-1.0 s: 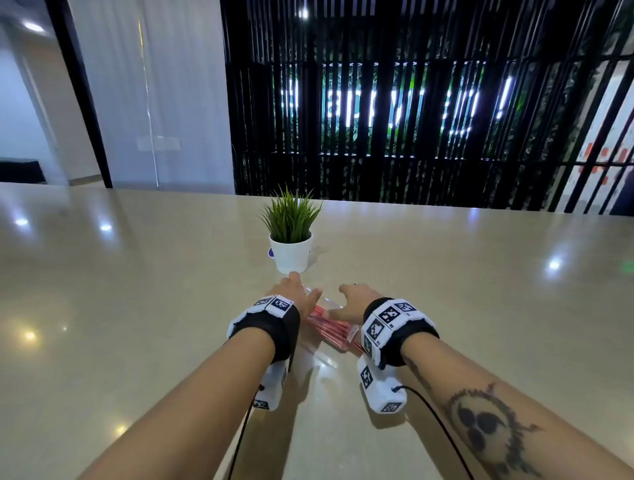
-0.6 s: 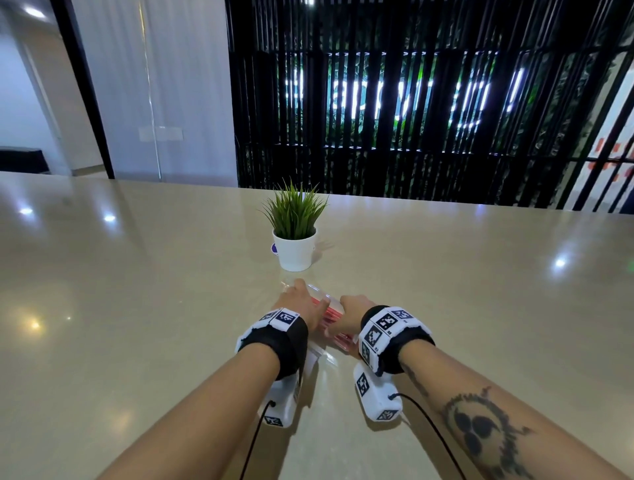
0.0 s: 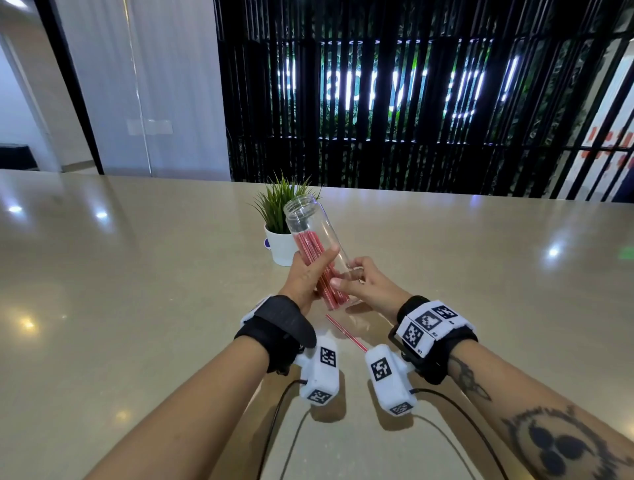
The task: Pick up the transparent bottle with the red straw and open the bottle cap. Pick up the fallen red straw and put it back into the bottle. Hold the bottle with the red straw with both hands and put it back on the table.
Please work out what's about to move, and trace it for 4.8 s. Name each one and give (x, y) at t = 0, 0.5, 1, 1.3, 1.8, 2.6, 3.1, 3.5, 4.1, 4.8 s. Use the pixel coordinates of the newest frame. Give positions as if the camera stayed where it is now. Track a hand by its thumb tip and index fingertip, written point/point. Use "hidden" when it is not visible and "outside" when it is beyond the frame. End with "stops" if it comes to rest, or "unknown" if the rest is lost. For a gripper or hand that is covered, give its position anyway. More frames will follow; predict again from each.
transparent bottle of red straws: (319, 253) (313, 236) (318, 277) (304, 279) (304, 290) (325, 290) (329, 287) (330, 283) (337, 277) (374, 249)
single red straw: (347, 334) (347, 334) (347, 334) (352, 334) (352, 337) (394, 171) (354, 188) hidden hidden hidden
left hand: (340, 245)/(328, 252) (320, 238)/(330, 232) (329, 281)/(334, 273) (314, 282)/(319, 270) (313, 293)/(320, 281) (331, 297)/(342, 283) (334, 295)/(344, 259) (333, 292)/(345, 261) (343, 282)/(355, 257) (371, 261)/(366, 229)
right hand: (330, 280)/(342, 265) (366, 324)/(367, 327) (358, 340)/(360, 338) (362, 341)/(362, 339) (361, 343)/(361, 337) (385, 183)/(389, 174) (349, 198)/(353, 203) (347, 203)/(344, 215) (346, 291)/(346, 259) (360, 273)/(384, 243)

